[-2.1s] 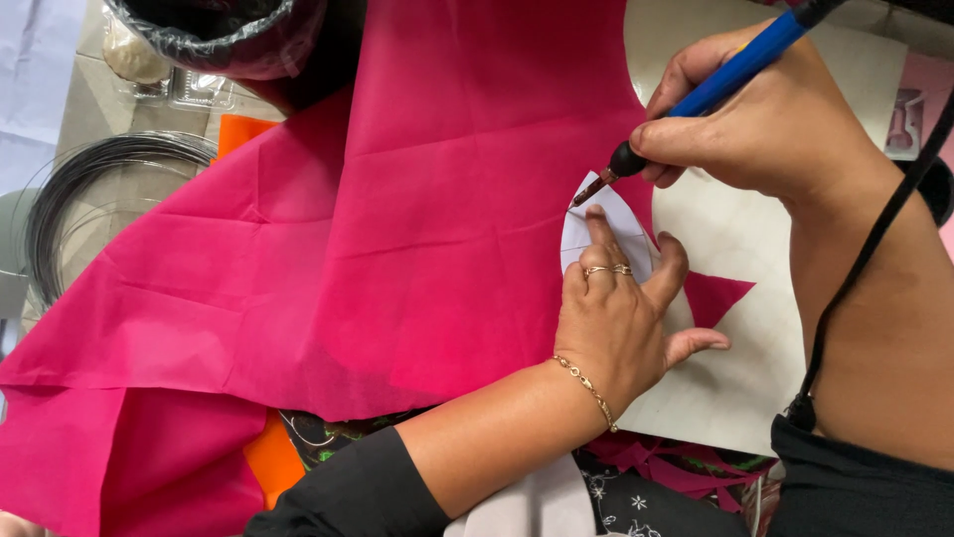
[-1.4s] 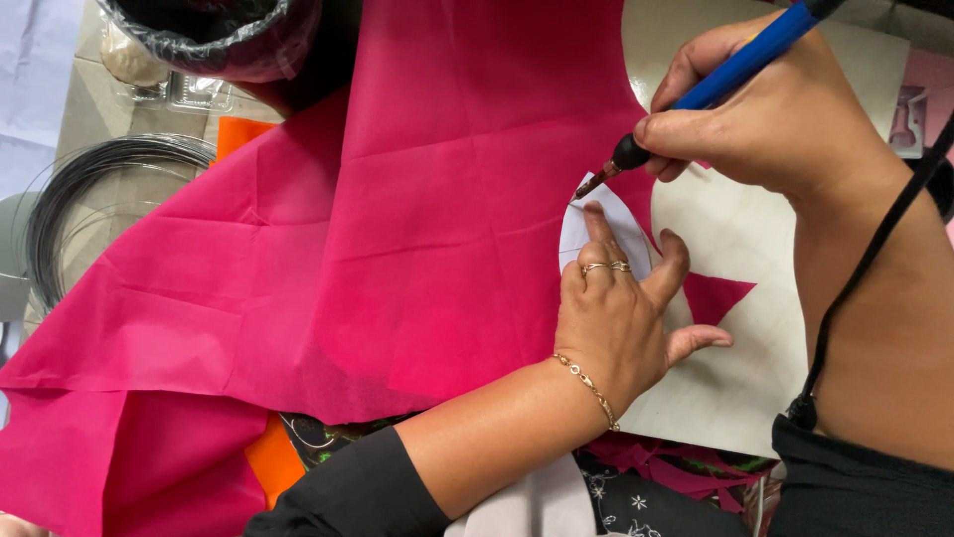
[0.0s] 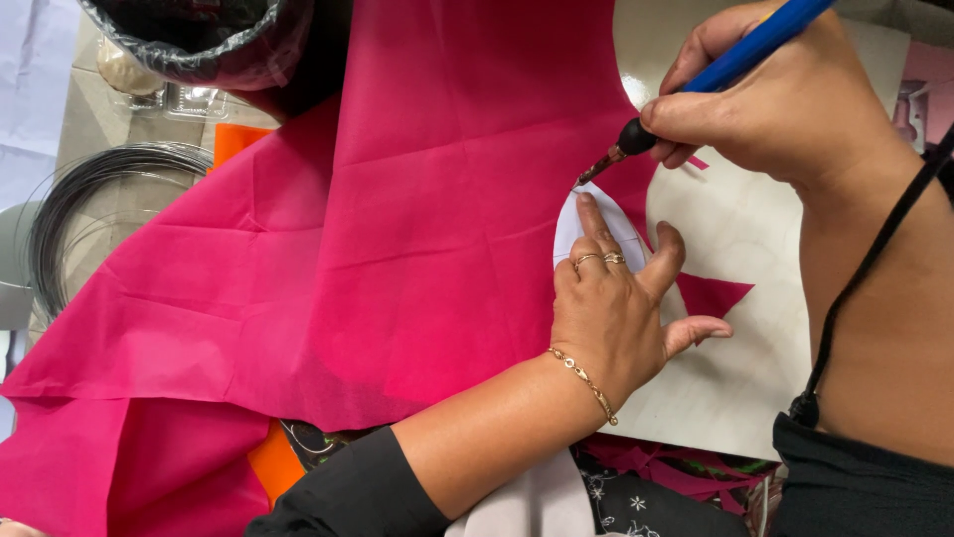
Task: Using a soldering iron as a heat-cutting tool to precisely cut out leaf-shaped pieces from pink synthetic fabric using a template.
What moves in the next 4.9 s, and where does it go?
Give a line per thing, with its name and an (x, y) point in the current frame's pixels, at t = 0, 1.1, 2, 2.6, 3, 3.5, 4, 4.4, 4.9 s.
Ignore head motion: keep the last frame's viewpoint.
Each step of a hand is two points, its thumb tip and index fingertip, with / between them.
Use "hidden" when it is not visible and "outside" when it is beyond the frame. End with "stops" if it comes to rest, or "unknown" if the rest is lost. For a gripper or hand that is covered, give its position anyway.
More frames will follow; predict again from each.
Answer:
blue soldering iron: (708, 84) (712, 72) (712, 67) (717, 74) (728, 83) (866, 219) (754, 485) (654, 443) (642, 437)
left hand: (730, 339)/(658, 223) (731, 333)/(658, 222) (728, 327)/(656, 217) (728, 327)/(647, 220) (723, 320)/(623, 207) (596, 237)/(597, 235) (554, 211)/(574, 232) (568, 218)/(584, 233) (571, 218)/(589, 235)
right hand: (656, 121)/(666, 112) (666, 110)/(677, 94) (669, 95)/(681, 85) (673, 103)/(687, 91) (677, 117)/(698, 100) (786, 182)/(851, 204) (692, 424)/(726, 439) (615, 386)/(640, 404) (606, 379)/(628, 397)

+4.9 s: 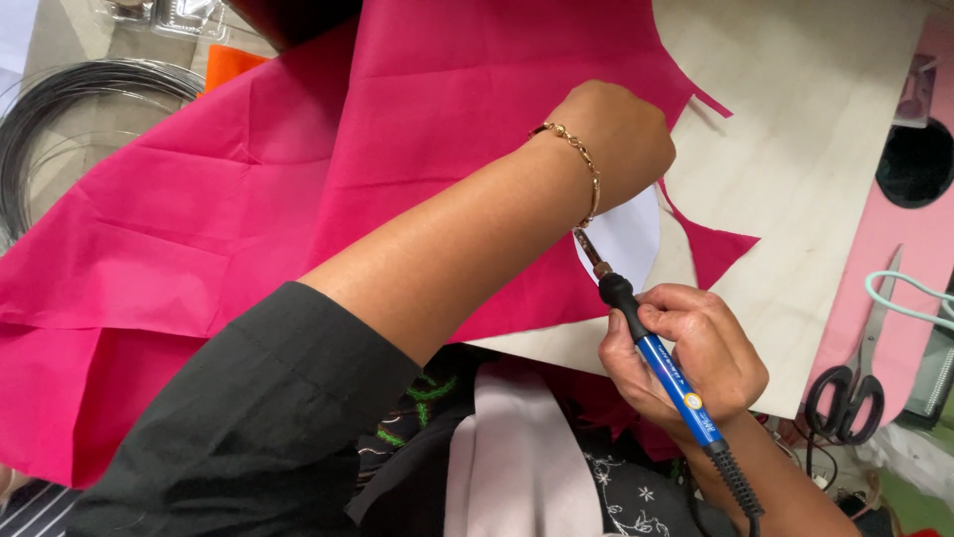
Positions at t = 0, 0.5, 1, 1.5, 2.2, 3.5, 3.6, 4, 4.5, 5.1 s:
blue soldering iron: (656, 355) (655, 359) (661, 355) (662, 364) (677, 375) (707, 382) (710, 382) (720, 384) (733, 389) (735, 393)
left hand: (586, 158)/(602, 178) (590, 159)/(603, 177) (590, 164)/(602, 182) (583, 172)/(601, 185) (580, 177)/(599, 188) (586, 185)/(600, 194) (587, 183)/(600, 195) (591, 190)/(600, 205) (589, 199)/(598, 210) (585, 198)/(595, 211)
right hand: (622, 300)/(645, 317) (623, 306)/(649, 329) (621, 299)/(652, 321) (622, 311)/(654, 329) (630, 319)/(666, 342) (650, 329)/(684, 350) (654, 329)/(685, 349) (662, 336)/(696, 353) (674, 342)/(707, 359) (674, 346)/(706, 358)

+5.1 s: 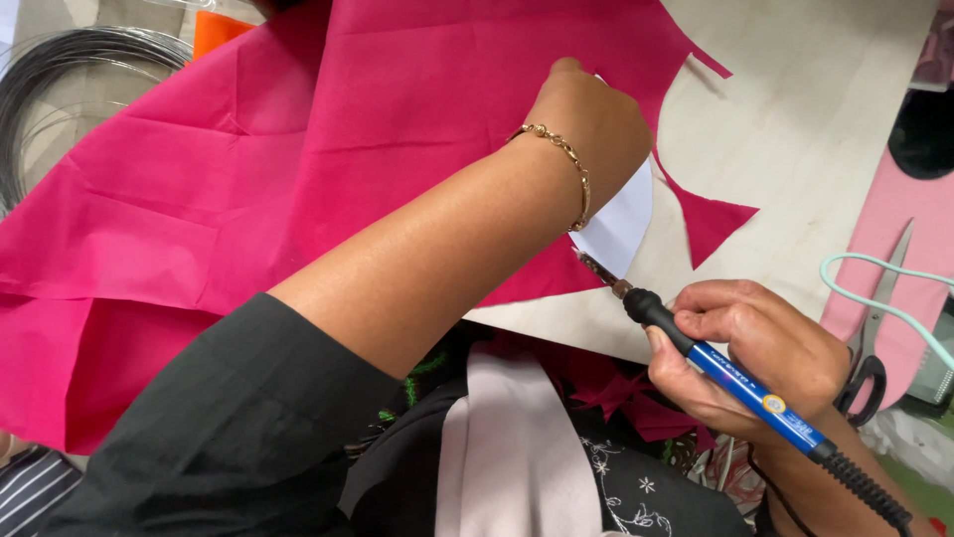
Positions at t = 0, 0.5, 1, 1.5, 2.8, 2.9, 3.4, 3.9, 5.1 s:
blue soldering iron: (715, 365) (704, 355) (706, 354) (717, 361) (710, 359) (712, 361) (719, 368) (725, 375) (743, 395)
right hand: (655, 316)/(687, 329) (645, 306)/(672, 317) (646, 306)/(676, 318) (658, 316)/(691, 330) (653, 309)/(680, 325) (654, 313)/(684, 328) (660, 318)/(688, 334) (663, 320)/(699, 334) (679, 346)/(713, 360)

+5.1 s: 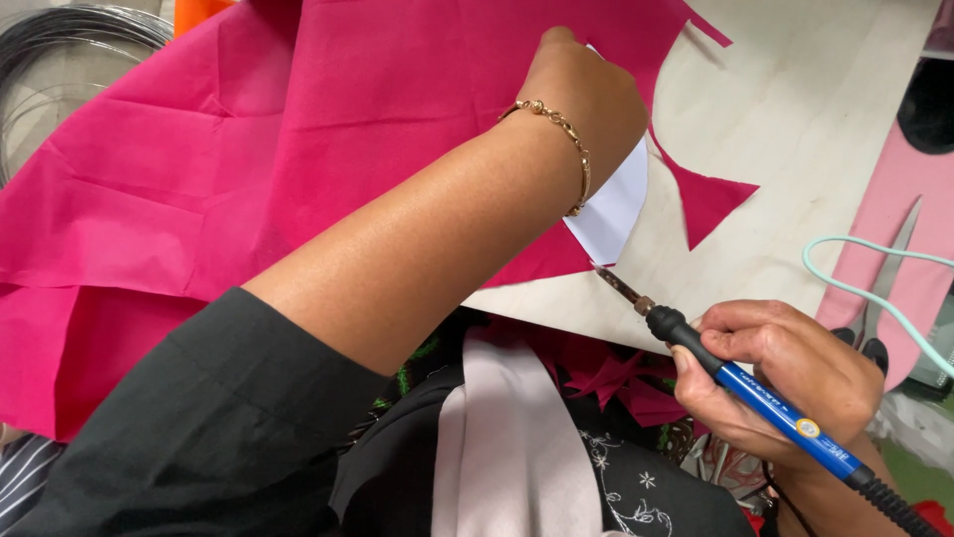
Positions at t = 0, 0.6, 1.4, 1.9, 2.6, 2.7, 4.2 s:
blue soldering iron: (744, 385) (750, 395) (832, 394) (661, 211) (657, 211) (665, 233) outside
white leaf-shaped paper template: (613, 182) (613, 182) (613, 182) (598, 171) (584, 185) (590, 206) outside
left hand: (568, 147)/(577, 162) (566, 146)/(576, 159) (581, 198)/(599, 96) (501, 244)/(460, 151) (456, 242)/(436, 151) (457, 237)/(436, 150) (837, 391)/(769, 367)
right hand: (677, 334)/(712, 349) (683, 348)/(720, 359) (792, 337)/(819, 361) (583, 219)/(637, 198) (588, 231)/(639, 208) (592, 258)/(640, 227) (830, 492)/outside

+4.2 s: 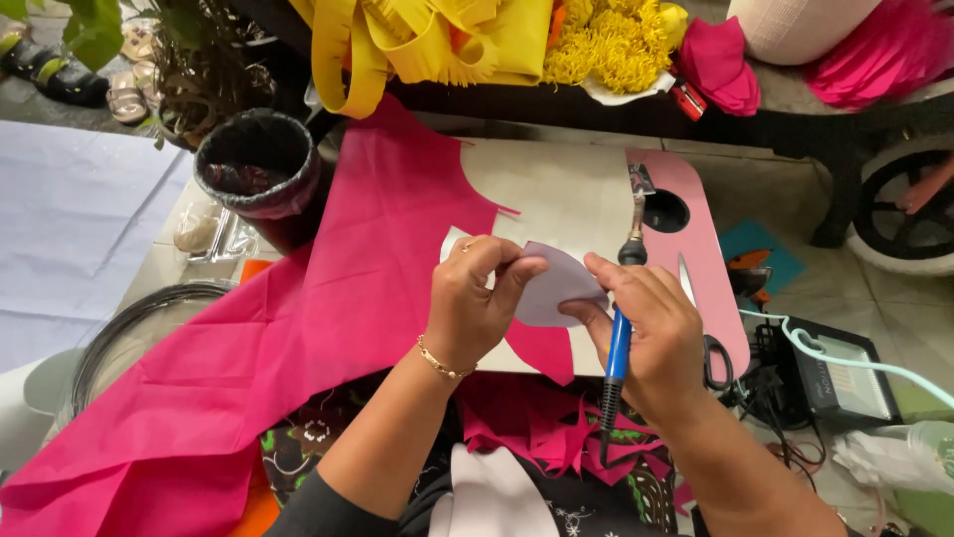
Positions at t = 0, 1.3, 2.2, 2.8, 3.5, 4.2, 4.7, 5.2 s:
blue soldering iron: (625, 306) (676, 184) (750, 73) (639, 179) (635, 298) (624, 293) (593, 281) (550, 279)
white leaf-shaped paper template: (558, 285) (430, 346) (419, 333) (443, 247) (455, 388) (483, 259) (481, 263) (478, 252)
large pink fabric sheet: (320, 306) (320, 306) (320, 306) (320, 306) (343, 327) (329, 329) stops
pink leaf-shaped fabric piece: hidden (590, 198) (710, 36) (682, 85) (682, 85) hidden hidden hidden
left hand: (538, 260)/(522, 267) (407, 296)/(406, 293) (392, 330)/(395, 312) (398, 239)/(400, 223) (416, 368)/(429, 355) (444, 238)/(455, 229) (446, 248)/(455, 238) (449, 247)/(456, 238)
right hand: (557, 300)/(584, 259) (632, 168)/(650, 174) (728, 59)/(733, 72) (587, 182)/(609, 186) (601, 295)/(601, 283) (592, 304)/(594, 291) (560, 290)/(564, 282) (524, 289)/(513, 286)

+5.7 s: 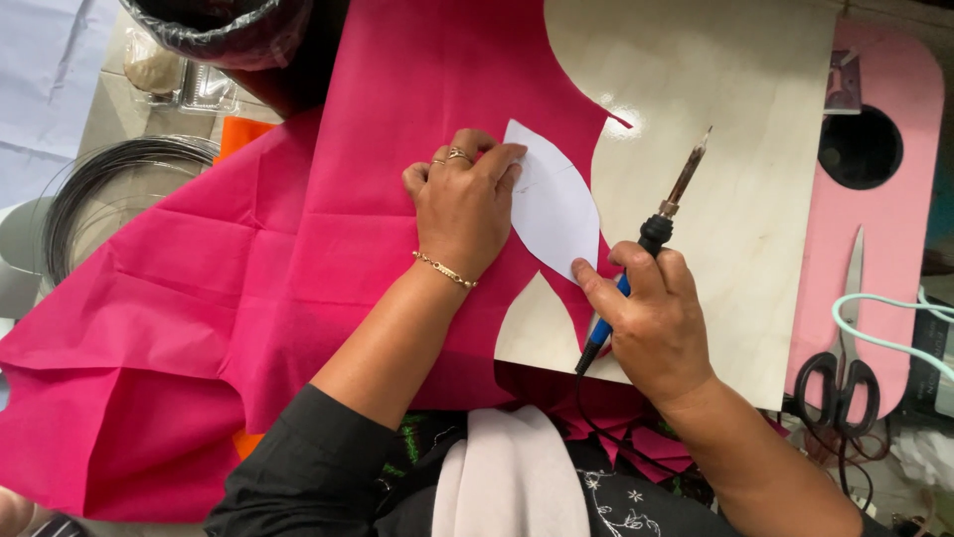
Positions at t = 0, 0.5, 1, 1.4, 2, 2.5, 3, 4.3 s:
blue soldering iron: (635, 268) (630, 274) (645, 279) (644, 277) (642, 274) (637, 287) (681, 328) (653, 184)
white leaf-shaped paper template: (553, 201) (553, 203) (553, 206) (551, 203) (551, 202) (548, 212) (544, 243) (553, 245)
large pink fabric sheet: (331, 239) (331, 239) (331, 239) (331, 239) (331, 239) (328, 241) (328, 261) (332, 254)
left hand: (512, 174)/(515, 161) (534, 197)/(533, 160) (555, 219)/(533, 157) (553, 217)/(533, 156) (554, 216)/(532, 154) (551, 227)/(530, 167) (547, 256)/(528, 197) (554, 269)/(525, 189)
right hand: (610, 274)/(586, 267) (607, 276)/(582, 275) (594, 280)/(606, 263) (590, 281)/(604, 272) (590, 283)/(602, 275) (587, 291)/(600, 282) (639, 347)/(634, 313) (593, 191)/(611, 168)

